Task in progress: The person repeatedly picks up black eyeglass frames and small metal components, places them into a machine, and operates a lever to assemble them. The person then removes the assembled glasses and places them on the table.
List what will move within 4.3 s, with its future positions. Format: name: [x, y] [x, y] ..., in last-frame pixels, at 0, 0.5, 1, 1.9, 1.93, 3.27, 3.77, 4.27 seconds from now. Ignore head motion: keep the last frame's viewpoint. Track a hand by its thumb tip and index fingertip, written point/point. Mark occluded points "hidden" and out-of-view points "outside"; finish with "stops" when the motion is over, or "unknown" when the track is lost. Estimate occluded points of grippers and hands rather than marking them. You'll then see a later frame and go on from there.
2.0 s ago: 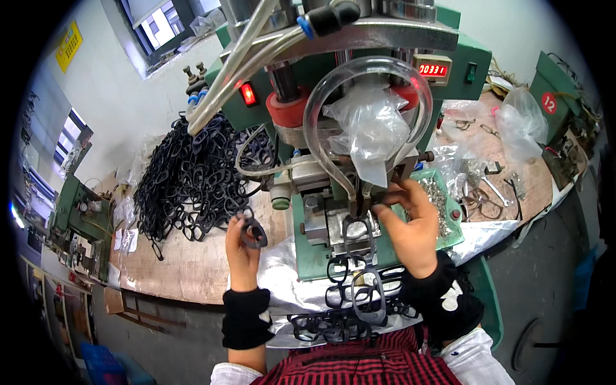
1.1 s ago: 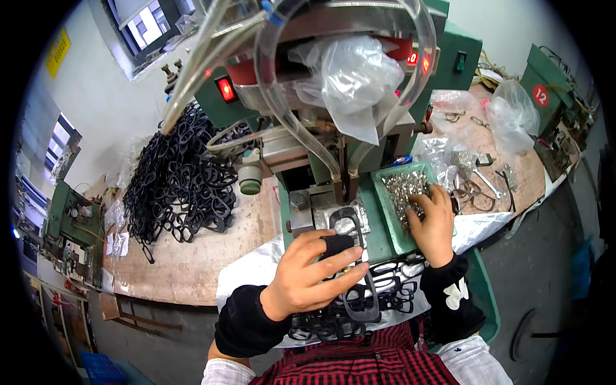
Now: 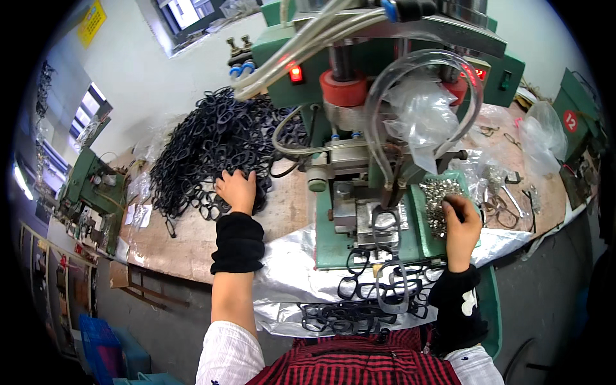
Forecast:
black eyeglass frame: hidden [270, 197] [301, 236] [388, 262] [388, 262] [388, 262] hidden hidden
black eyeglass frame: hidden hidden hidden hidden hidden [256, 194] [391, 260] [391, 259]
left hand: [250, 173]/[239, 175] [274, 198]/[265, 188] [288, 270]/[293, 255] [296, 262]/[299, 255] [268, 250]/[270, 242] [248, 181]/[250, 183] [389, 271]/[404, 263] [392, 285]/[399, 264]
right hand: [449, 207]/[452, 200] [408, 206]/[420, 182] [398, 219]/[410, 183] [455, 203]/[454, 197] [455, 204]/[454, 197] [390, 207]/[407, 174] [447, 215]/[451, 207] [464, 204]/[463, 198]

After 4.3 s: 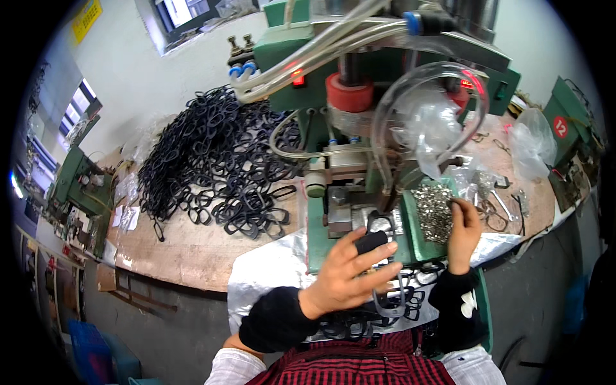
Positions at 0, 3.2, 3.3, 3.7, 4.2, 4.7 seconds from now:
black eyeglass frame: hidden hidden hidden [243, 229] [303, 155] [387, 262]
right hand: [454, 209]/[453, 202] [421, 212]/[424, 205] [421, 212]/[421, 206] [409, 219]/[413, 208] [387, 214]/[400, 183] [439, 233]/[446, 228]

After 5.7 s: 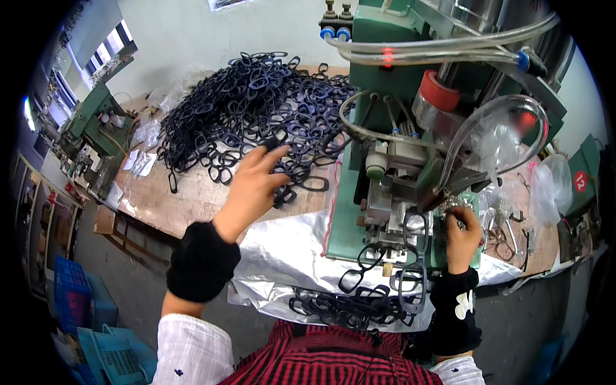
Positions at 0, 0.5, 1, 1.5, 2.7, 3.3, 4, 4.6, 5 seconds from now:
black eyeglass frame: hidden [280, 144] [335, 169] [416, 259] [414, 259] [414, 259] hidden hidden hidden
black eyeglass frame: hidden hidden hidden hidden hidden [299, 180] [411, 261] stops
left hand: [272, 184]/[285, 180] [284, 144]/[284, 159] [317, 170]/[327, 159] [404, 272]/[424, 263] [312, 179]/[317, 171] [287, 163]/[292, 167] [400, 272]/[423, 266] [377, 283]/[401, 275] [254, 159]/[256, 152]
right hand: [453, 217]/[453, 211] [460, 249]/[463, 243] [428, 211]/[449, 185] [464, 223]/[475, 200] [459, 219]/[460, 214] [431, 210]/[449, 189] [462, 218]/[472, 197] [456, 232]/[462, 230] [465, 222]/[467, 216]

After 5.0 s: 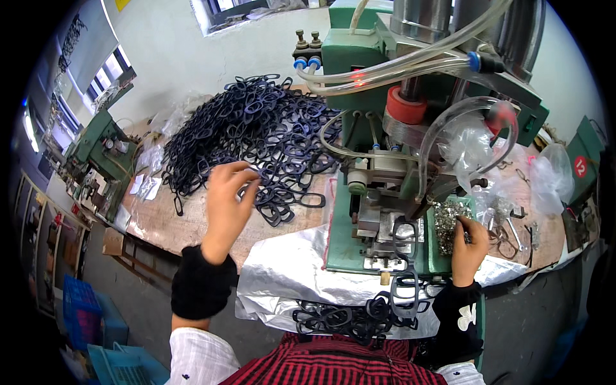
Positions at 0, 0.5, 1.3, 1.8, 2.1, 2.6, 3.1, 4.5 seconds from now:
black eyeglass frame: hidden [282, 164] [361, 227] [403, 267] [404, 268] hidden hidden hidden
left hand: [252, 181]/[254, 175] [276, 165]/[274, 163] [371, 239]/[379, 235] [397, 278]/[414, 268] [380, 294]/[395, 286] [280, 188]/[267, 190] [271, 183]/[268, 178] [444, 304]/[448, 301]
right hand: [461, 225]/[463, 219] [469, 259]/[472, 250] [416, 241]/[429, 201] [468, 265]/[477, 251] [456, 236]/[460, 235] [449, 233]/[454, 227] [452, 233]/[455, 228] [445, 239]/[454, 228]

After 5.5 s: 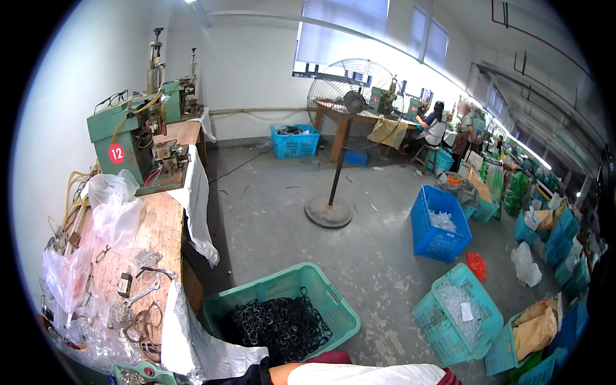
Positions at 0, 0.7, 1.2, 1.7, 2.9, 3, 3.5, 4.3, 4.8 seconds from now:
left hand: [254, 384]/[252, 379] outside outside unknown

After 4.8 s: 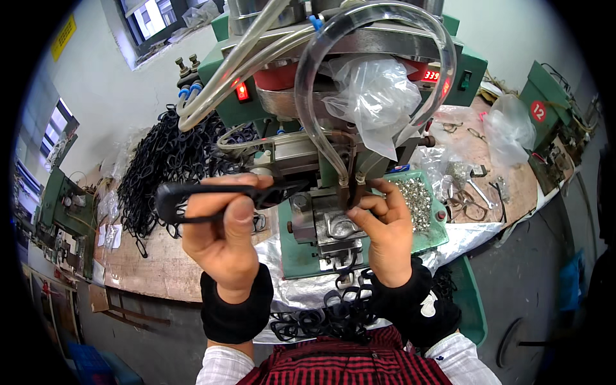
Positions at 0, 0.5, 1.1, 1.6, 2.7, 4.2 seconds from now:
black eyeglass frame: [236, 195] [263, 230] [354, 266] [353, 263] [353, 263] hidden
black eyeglass frame: hidden hidden hidden hidden [236, 220] [355, 265]
left hand: [243, 210]/[238, 201] [288, 243]/[288, 229] [352, 276]/[364, 264] [191, 231]/[185, 223] [230, 218]/[233, 210] [217, 260]/[212, 246]
right hand: [351, 214]/[366, 182] [359, 228]/[368, 189] [398, 208]/[398, 201] [410, 200]/[415, 200] [359, 209]/[367, 192] [409, 206]/[412, 200]

